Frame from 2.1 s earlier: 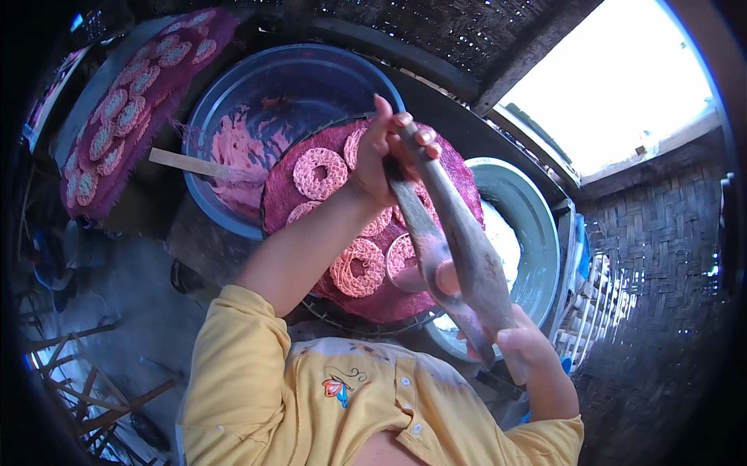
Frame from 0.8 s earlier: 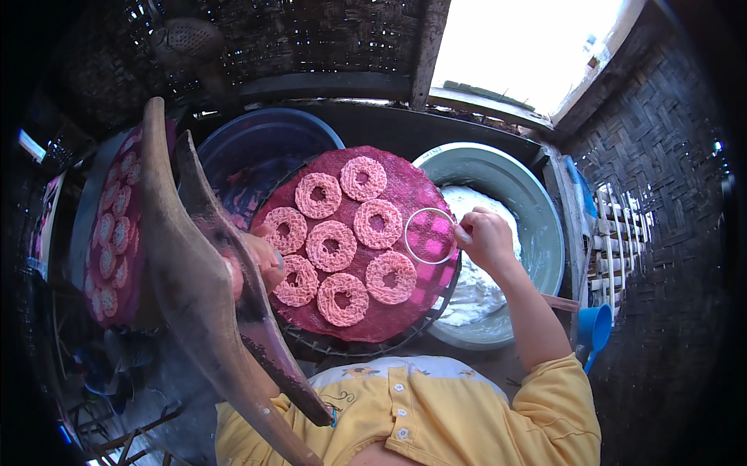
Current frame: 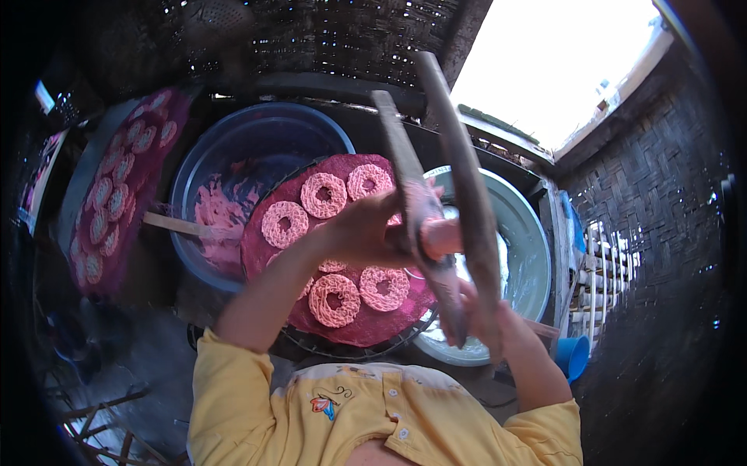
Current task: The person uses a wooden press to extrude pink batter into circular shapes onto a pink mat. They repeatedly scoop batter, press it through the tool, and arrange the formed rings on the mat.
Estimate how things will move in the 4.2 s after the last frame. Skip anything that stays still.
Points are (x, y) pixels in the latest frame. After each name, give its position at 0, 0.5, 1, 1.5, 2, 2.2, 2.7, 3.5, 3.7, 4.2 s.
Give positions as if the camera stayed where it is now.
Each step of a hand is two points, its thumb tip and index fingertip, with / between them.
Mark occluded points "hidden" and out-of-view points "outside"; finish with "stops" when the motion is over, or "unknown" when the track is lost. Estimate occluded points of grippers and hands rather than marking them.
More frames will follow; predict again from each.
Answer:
wooden press with pink plunger: (449, 227) (479, 233) (459, 218) (463, 239) (416, 189) (245, 269) (228, 346) (230, 284) (202, 293) (202, 293)
wooden press barrel with white batter stains: hidden hidden hidden hidden hidden hidden hidden (416, 383) (444, 414) (357, 414)
wooden handle with white plunger: hidden hidden hidden hidden hidden hidden hidden hidden (468, 410) (455, 395)
left hand: (424, 256)/(437, 191) (387, 97)/(438, 91) (353, 93)/(394, 87) (361, 124)/(398, 123) (401, 233)/(397, 169) (268, 269)/(242, 222) (227, 354)/(221, 347) (224, 297)/(218, 285) (204, 307)/(205, 285) (264, 418)/(483, 159)
right hand: (502, 299)/(439, 294) (537, 268)/(498, 282) (500, 255)/(486, 278) (503, 284)/(498, 305) (435, 304)/(426, 278) (395, 408)/(367, 364) (373, 350)/(375, 318) (418, 427)/(436, 387) outside/(449, 436) (488, 428)/(392, 410)

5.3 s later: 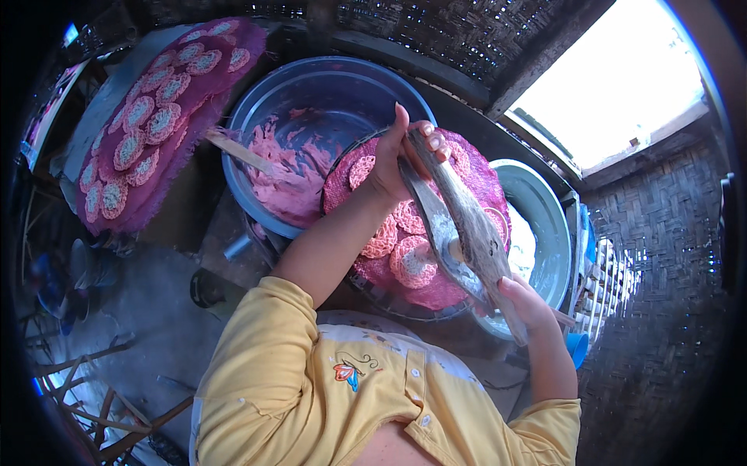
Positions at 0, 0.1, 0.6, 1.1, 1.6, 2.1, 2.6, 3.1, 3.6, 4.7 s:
wooden press barrel with white batter stains: (444, 239) (444, 234) (407, 209) (401, 184) (399, 159) (430, 152) (446, 187) (437, 163) (431, 143) (471, 152)
wooden handle with white plunger: (479, 239) (481, 229) (442, 193) (432, 170) (428, 146) (460, 138) (471, 179) (467, 161) (452, 132) (488, 145)
left hand: (393, 105)/(424, 129) (396, 87)/(429, 113) (323, 70)/(376, 59) (310, 57)/(366, 46) (320, 46)/(359, 40) (342, 9)/(408, 14) (372, 67)/(424, 67) (371, 39)/(426, 41) (357, 40)/(404, 37) (406, 46)/(448, 51)
right hand: (502, 282)/(475, 284) (503, 277)/(476, 277) (470, 230)/(449, 241) (475, 211)/(451, 224) (458, 179)/(447, 197) (489, 188)/(466, 188) (497, 212)/(478, 218) (495, 197)/(473, 208) (482, 157)/(468, 182) (512, 161)/(498, 183)

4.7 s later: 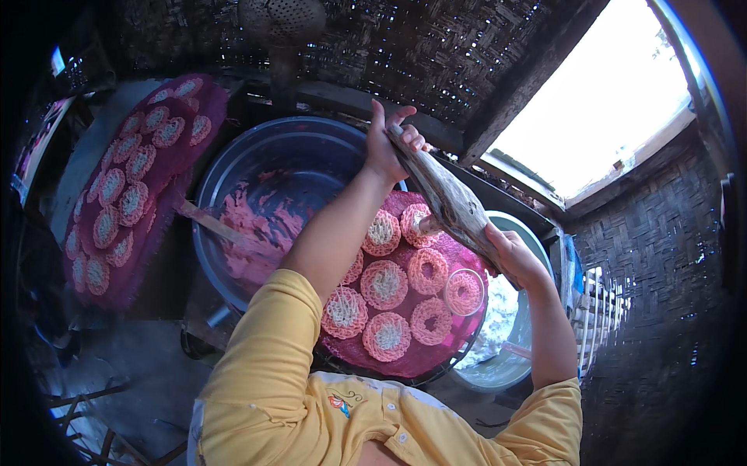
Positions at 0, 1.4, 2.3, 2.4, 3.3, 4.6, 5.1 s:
wooden press barrel with white batter stains: (441, 217) (444, 249) (490, 302) (492, 309) (387, 376) (81, 281) (81, 311)
wooden handle with white plunger: (459, 207) (459, 242) (517, 320) (519, 330) (545, 404) (163, 394) (173, 427)
brown-handled batter spatula: (517, 351) (517, 351) (517, 351) (517, 351) hidden (498, 356) (502, 341)
left hand: (369, 103)/(413, 106) (381, 129)/(423, 139) (480, 295)/(465, 287) (479, 309)/(466, 299) (401, 402)/(429, 370) (96, 408)/(91, 346) (107, 446)/(96, 382)
right hand: (486, 221)/(473, 243) (482, 268)/(473, 288) (522, 308)/(518, 280) (523, 308)/(536, 279) (585, 437)/(599, 416) (484, 360)/(484, 359) (491, 348)/(488, 347)

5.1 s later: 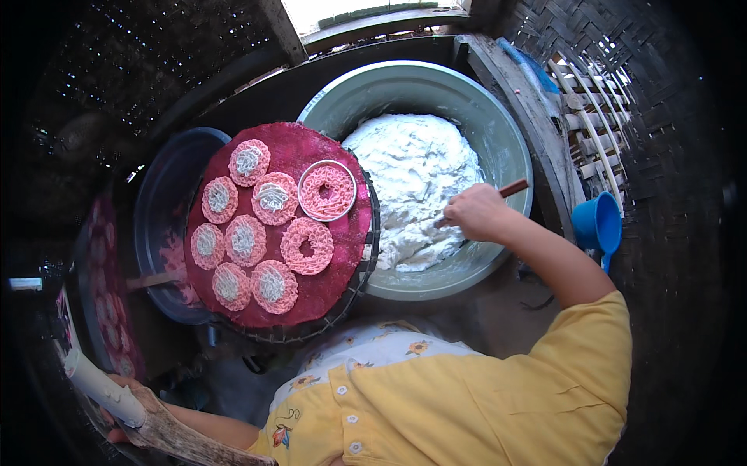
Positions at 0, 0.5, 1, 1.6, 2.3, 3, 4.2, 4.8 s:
wooden press barrel with white batter stains: (82, 379) (80, 393) (84, 391) (118, 414) (170, 341) (175, 343) (156, 347) (160, 334)
wooden handle with white plunger: (154, 425) (169, 426) (179, 417) (190, 396) (195, 369) (212, 383) (226, 377) (231, 360)
brown-handled batter spatula: (481, 204) (469, 224) (470, 221) (477, 226) (182, 439) (133, 413) (151, 354) (172, 364)
left hand: (117, 442)/(104, 410) (127, 450)/(117, 427) (126, 442)/(117, 418) (140, 405)/(129, 382) (180, 352)/(158, 319) (182, 355)/(162, 330) (156, 351)/(138, 332) (159, 337)/(147, 323)
right hand: (461, 222)/(460, 223) (440, 243)/(444, 238) (447, 235)/(447, 234) (504, 266)/(491, 238) (167, 414)/(154, 412) (149, 412)/(146, 413) (162, 349)/(151, 345) (177, 362)/(168, 357)

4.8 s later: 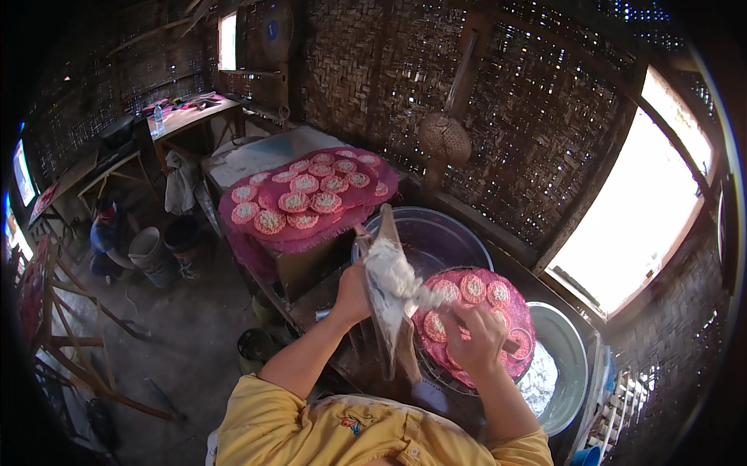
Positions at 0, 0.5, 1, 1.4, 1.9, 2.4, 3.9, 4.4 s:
wooden press barrel with white batter stains: (386, 280) (338, 264) (461, 339) (480, 345) (498, 346) (426, 328) (423, 331) (366, 364)
wooden handle with white plunger: (407, 349) (412, 331) (528, 352) (551, 333) (541, 336) (468, 296) (479, 259) (326, 371)
brown-handled batter spatula: (461, 315) (563, 388) hidden hidden hidden hidden hidden (560, 435)
left hand: (390, 281)/(386, 263) (377, 276)/(377, 268) (474, 353)/(483, 326) (483, 378)/(496, 352) (488, 372)/(481, 364) (445, 360)/(439, 308) (443, 368)/(437, 318) (369, 324)/(361, 289)
right hand: (445, 315)/(456, 309) (557, 402)/(579, 388) (568, 384)/(512, 353) (516, 404)/(560, 347) (512, 395)/(546, 347) (544, 399)/(548, 385) (517, 349)/(521, 340) (511, 387)/(504, 388)

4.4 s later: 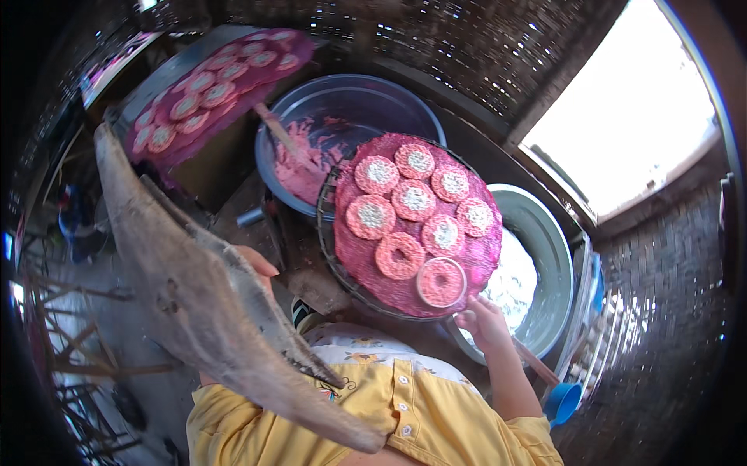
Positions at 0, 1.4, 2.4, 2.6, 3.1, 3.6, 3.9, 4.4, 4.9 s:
wooden press barrel with white batter stains: (247, 285) (409, 226) (458, 272) (451, 271) (456, 242) (268, 260) (261, 287) (278, 282) (309, 285)
wooden handle with white plunger: (198, 303) (447, 210) (492, 257) (485, 258) (496, 233) (296, 243) (283, 271) (301, 291) (331, 304)
white ring mold: (441, 282) (441, 282) (441, 282) (441, 282) (441, 282) (441, 282) (441, 282) (414, 288) (393, 375)
left hand: (239, 233)/(231, 188) (346, 111)/(390, 102) (420, 135)/(465, 144) (413, 137)/(453, 147) (395, 90)/(454, 106) (309, 261)/(296, 225) (266, 293)/(263, 272) (279, 286)/(286, 281) (305, 272)/(314, 269)
right hand: (472, 298)/(465, 298) (492, 256)/(457, 263) (528, 313)/(495, 318) (518, 311)/(484, 320) (522, 311)/(484, 294) (426, 323)/(422, 288) (474, 297)/(480, 300) (455, 290)/(462, 295) (430, 363)/(430, 365)

